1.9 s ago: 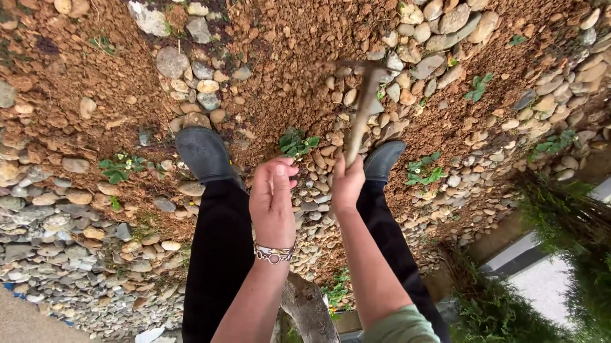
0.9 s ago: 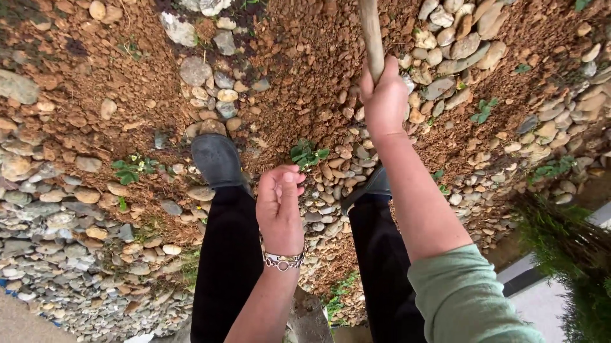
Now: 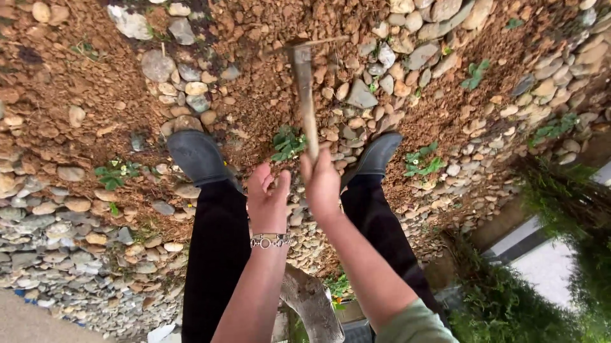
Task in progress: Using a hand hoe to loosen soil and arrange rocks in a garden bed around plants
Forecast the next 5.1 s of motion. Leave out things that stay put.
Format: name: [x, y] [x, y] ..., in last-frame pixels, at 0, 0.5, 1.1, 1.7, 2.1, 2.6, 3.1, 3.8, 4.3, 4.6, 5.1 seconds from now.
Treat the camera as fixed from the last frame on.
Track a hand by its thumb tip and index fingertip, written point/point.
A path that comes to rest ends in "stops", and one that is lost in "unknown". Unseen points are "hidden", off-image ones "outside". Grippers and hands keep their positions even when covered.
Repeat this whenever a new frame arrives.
wooden-handled hand hoe: [308, 119] [219, 139] [259, 134] [240, 126] [238, 125] [247, 127] stops
left hand: [284, 170]/[267, 166] [250, 167]/[249, 175] [276, 158]/[276, 169] [264, 153]/[272, 166] [267, 159]/[272, 170] [277, 160]/[280, 171] [273, 159]/[278, 173] [273, 157]/[274, 169] [275, 156]/[278, 171] [273, 154]/[279, 170] [278, 156]/[284, 171]
right hand: [296, 156]/[308, 153] [323, 83]/[334, 72] [555, 135]/[547, 141] [348, 83]/[349, 79] [328, 88]/[333, 71] [382, 82]/[382, 82] [363, 64]/[377, 61] [316, 83]/[330, 76] [376, 100]/[385, 91] [320, 106]/[328, 115] [327, 102]/[332, 97]

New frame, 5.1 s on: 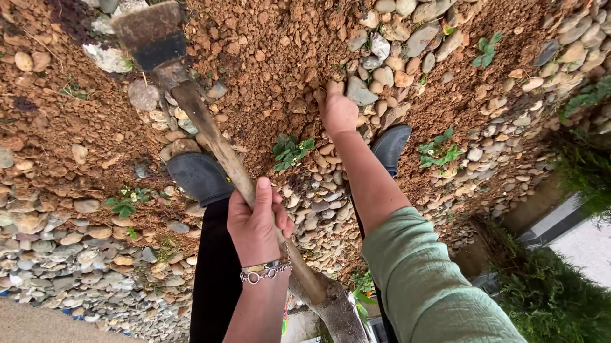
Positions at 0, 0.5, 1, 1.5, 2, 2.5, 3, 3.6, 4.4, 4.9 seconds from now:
wooden-handled hand hoe: [220, 150] [220, 147] [297, 150] [321, 106] [311, 148] [309, 147] [306, 154] [291, 205] [297, 217] [304, 210]
left hand: [261, 179]/[270, 195] [259, 178]/[267, 191] [319, 195]/[316, 197] [273, 194]/[263, 192] [166, 223]/[169, 220] [164, 230]/[172, 225] [149, 232]/[155, 226] [145, 232]/[156, 226] [178, 219]/[187, 212] [202, 218]/[209, 212]
right hand: [322, 101]/[328, 95] [355, 70]/[369, 71] [278, 158]/[268, 157] [308, 103]/[307, 112] [297, 153]/[304, 169] [300, 155]/[306, 155] [297, 161]/[299, 171] [291, 208]/[293, 207] [294, 227]/[302, 226] [293, 206]/[298, 211]

